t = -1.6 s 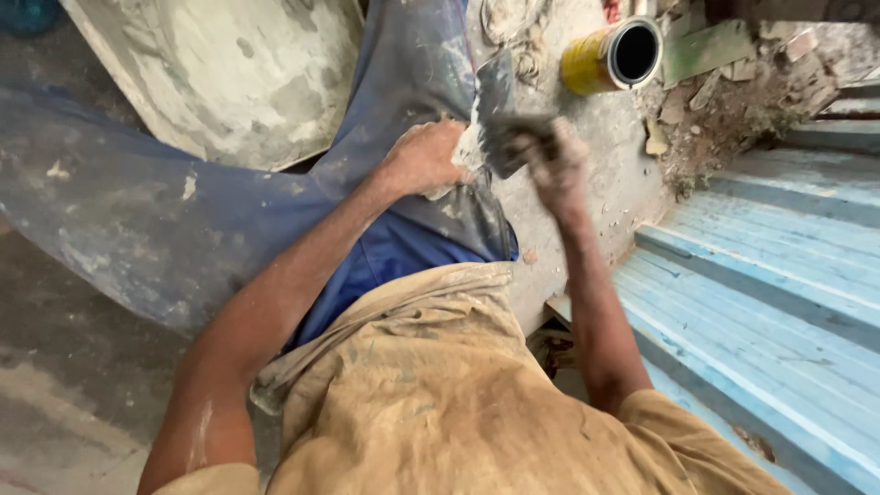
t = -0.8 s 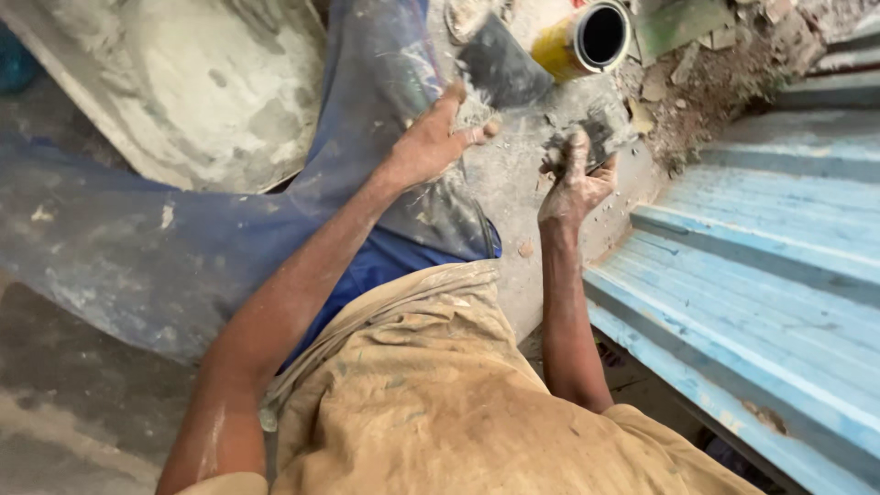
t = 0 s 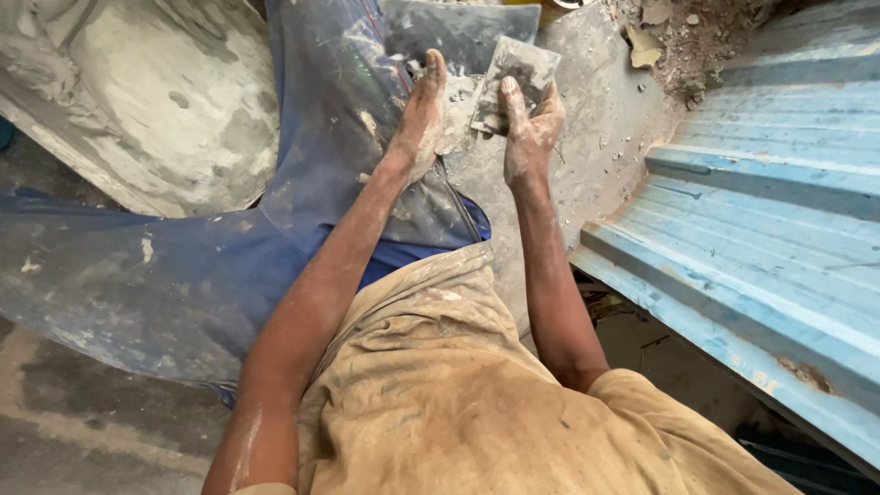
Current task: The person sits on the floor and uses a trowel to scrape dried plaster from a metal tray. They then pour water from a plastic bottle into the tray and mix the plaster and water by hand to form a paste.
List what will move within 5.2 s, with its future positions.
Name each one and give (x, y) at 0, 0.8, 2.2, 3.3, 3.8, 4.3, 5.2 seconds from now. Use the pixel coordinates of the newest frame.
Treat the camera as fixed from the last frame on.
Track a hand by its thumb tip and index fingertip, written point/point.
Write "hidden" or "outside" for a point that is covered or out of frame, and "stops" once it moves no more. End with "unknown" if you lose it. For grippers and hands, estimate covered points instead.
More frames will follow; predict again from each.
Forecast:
wide putty knife with plaster-caked handle: (457, 49) (455, 40) (436, 43) (437, 39) (419, 43) (401, 45) (414, 30)
small rectangular metal scraper: (516, 85) (473, 94) (480, 85) (493, 90) (457, 89) (507, 65) (451, 85)
left hand: (426, 66)/(436, 50) (446, 59)/(456, 52) (439, 55)/(450, 41) (429, 46)/(463, 53) (418, 58)/(441, 53) (409, 64)/(416, 39) (406, 50)/(425, 46)
right hand: (506, 83)/(516, 69) (465, 101)/(464, 87) (459, 92)/(462, 87) (474, 91)/(476, 87) (455, 102)/(459, 89) (491, 77)/(487, 73) (472, 93)/(471, 67)

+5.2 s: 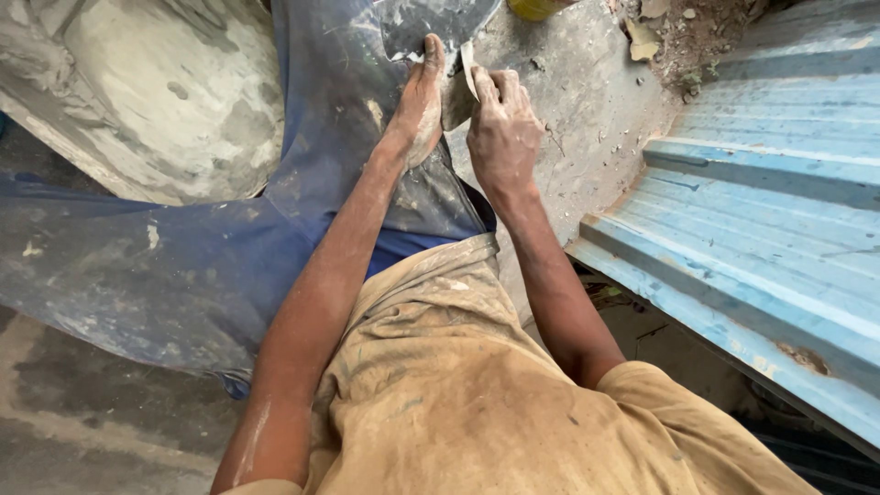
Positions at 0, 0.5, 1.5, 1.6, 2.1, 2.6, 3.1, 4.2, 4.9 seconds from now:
wide putty knife with plaster-caked handle: (430, 28) (445, 33) (463, 41) (468, 42) (457, 31) (465, 42) (463, 34) (477, 22) (460, 19)
small rectangular metal scraper: (466, 83) (532, 60) (563, 83) (478, 80) (459, 66) (492, 54) (480, 57) (457, 60) (461, 33)
left hand: (424, 47)/(438, 44) (476, 83)/(481, 53) (470, 96)/(472, 65) (476, 111)/(481, 93) (474, 96)/(472, 86) (463, 97)/(474, 79) (469, 83)/(477, 69) (475, 94)/(482, 68) (476, 86)/(477, 70)
right hand: (486, 90)/(486, 65) (529, 65)/(533, 51) (559, 77)/(559, 53) (512, 89)/(495, 67) (478, 62)/(484, 33) (499, 59)/(496, 23) (494, 57)/(490, 19) (468, 66)/(465, 34) (469, 47)/(469, 8)

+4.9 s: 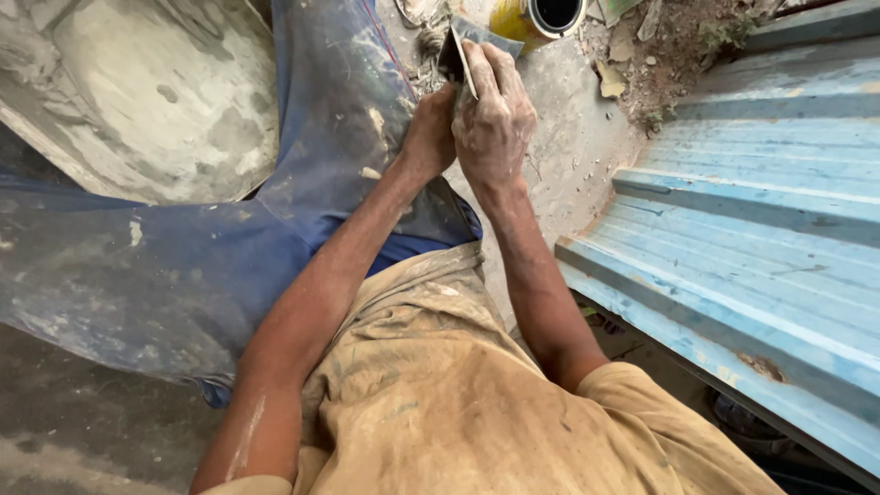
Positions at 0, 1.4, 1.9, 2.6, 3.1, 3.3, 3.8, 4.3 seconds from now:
wide putty knife with plaster-caked handle: (459, 52) (471, 62) (456, 59) (447, 54) (449, 53) (456, 48) (450, 48) (486, 73)
small rectangular metal scraper: (465, 63) (523, 83) (506, 108) (515, 87) (516, 90) (518, 84) (475, 53) (554, 52)
left hand: (471, 112)/(472, 98) (466, 110)/(467, 98) (468, 103)/(467, 92) (458, 99)/(459, 79) (459, 97)/(457, 79) (462, 96)/(462, 68) (456, 104)/(469, 76) (472, 109)/(461, 85)
right hand: (472, 76)/(474, 42) (516, 76)/(519, 57) (511, 100)/(509, 81) (519, 70)/(514, 55) (519, 86)/(516, 68) (514, 78)/(515, 54) (485, 67)/(480, 25) (547, 47)/(551, 41)

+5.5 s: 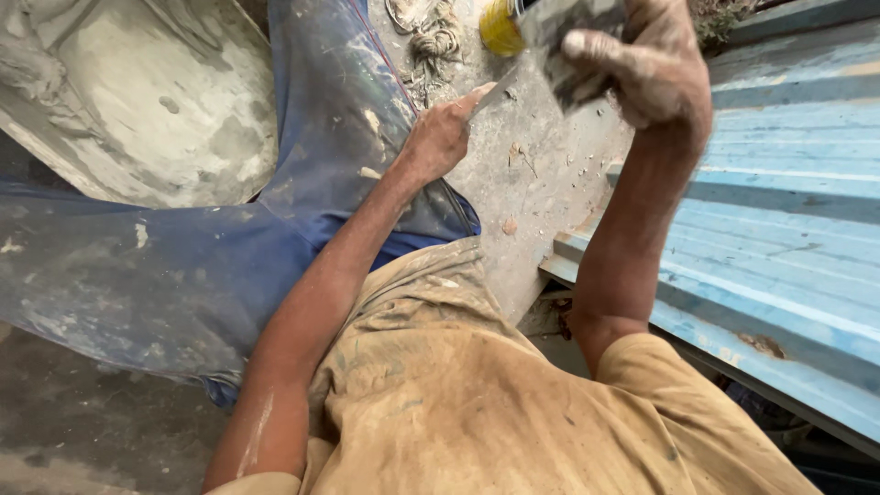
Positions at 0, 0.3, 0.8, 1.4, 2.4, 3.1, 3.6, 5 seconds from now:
wide putty knife with plaster-caked handle: (490, 94) (493, 87) (490, 90) (470, 71) (463, 69) (470, 73) (475, 74) (440, 41)
small rectangular metal scraper: (575, 44) (543, 61) (541, 78) (513, 99) (548, 89) (541, 92) (536, 92) (525, 21)
left hand: (458, 122)/(488, 81) (460, 124)/(479, 84) (457, 130)/(469, 91) (471, 117)/(473, 93) (471, 115)/(472, 89) (470, 119)/(475, 88) (476, 118)/(477, 72) (420, 52)/(456, 11)
right hand: (578, 33)/(579, 24) (536, 55)/(534, 41) (540, 78)/(542, 64) (516, 96)/(522, 84) (553, 91)/(553, 75) (560, 108)/(542, 82) (567, 106)/(536, 80) (514, 19)/(516, 4)

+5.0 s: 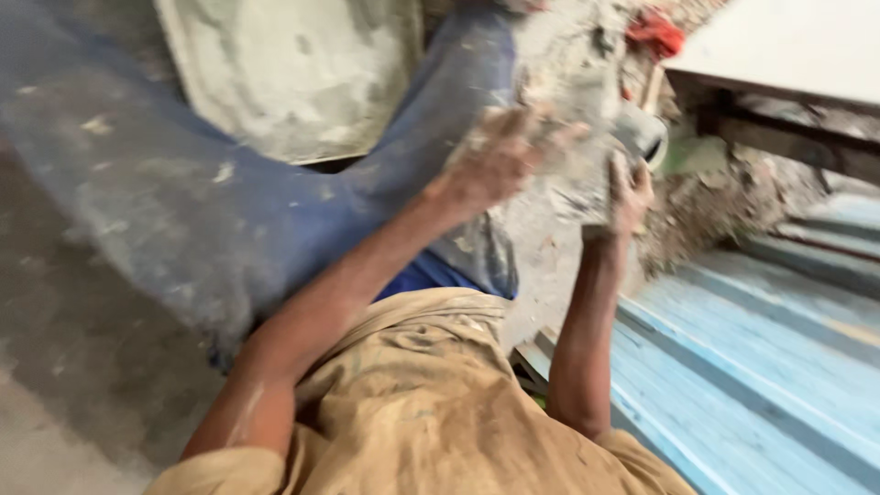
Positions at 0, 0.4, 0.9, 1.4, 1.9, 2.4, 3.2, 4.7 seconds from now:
wide putty knife with plaster-caked handle: (557, 138) (533, 137) (517, 187) (505, 172) (508, 177) (504, 195) (497, 172) (507, 160)
small rectangular metal scraper: (622, 158) (628, 225) (557, 205) (512, 168) (520, 180) (520, 192) (542, 192) (540, 190)
left hand: (535, 134)/(586, 125) (500, 145)/(542, 113) (501, 212)/(508, 190) (493, 238)/(483, 179) (494, 241)/(485, 177) (495, 234)/(486, 185) (483, 211)/(475, 171) (493, 184)/(483, 153)
right hand: (615, 152)/(621, 142) (617, 230)/(621, 221) (561, 215)/(565, 209) (506, 183)/(511, 159) (524, 182)/(521, 162) (531, 199)/(529, 188) (540, 196)/(537, 187) (539, 197)/(536, 174)

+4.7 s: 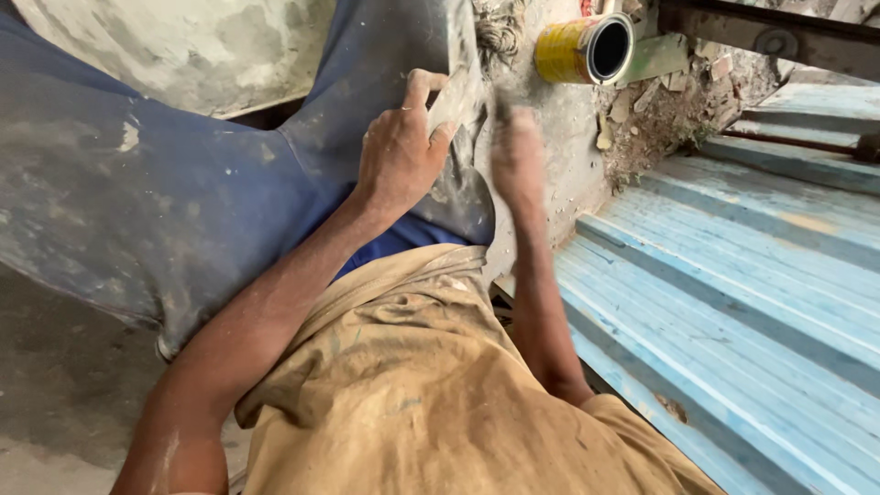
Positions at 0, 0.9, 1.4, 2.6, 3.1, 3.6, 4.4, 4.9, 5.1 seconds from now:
wide putty knife with plaster-caked handle: (461, 85) (453, 65) (449, 58) (450, 105) (448, 96) (454, 95) (57, 23) outside outside
small rectangular metal scraper: (500, 115) (498, 83) (494, 54) (567, 62) (498, 51) (523, 34) hidden hidden hidden
left hand: (448, 116)/(432, 78) (438, 104)/(426, 67) (436, 98)/(422, 56) (421, 85)/(454, 71) (405, 102)/(425, 88) (402, 98)/(423, 82) (95, 110)/outside outside outside
right hand: (500, 124)/(494, 98) (495, 108)/(489, 87) (500, 91)/(494, 90) (553, 75)/(553, 61) (498, 62)/(488, 55) (516, 46)/(518, 18) (459, 36)/(457, 2) (466, 33)/(465, 9) (432, 9)/outside

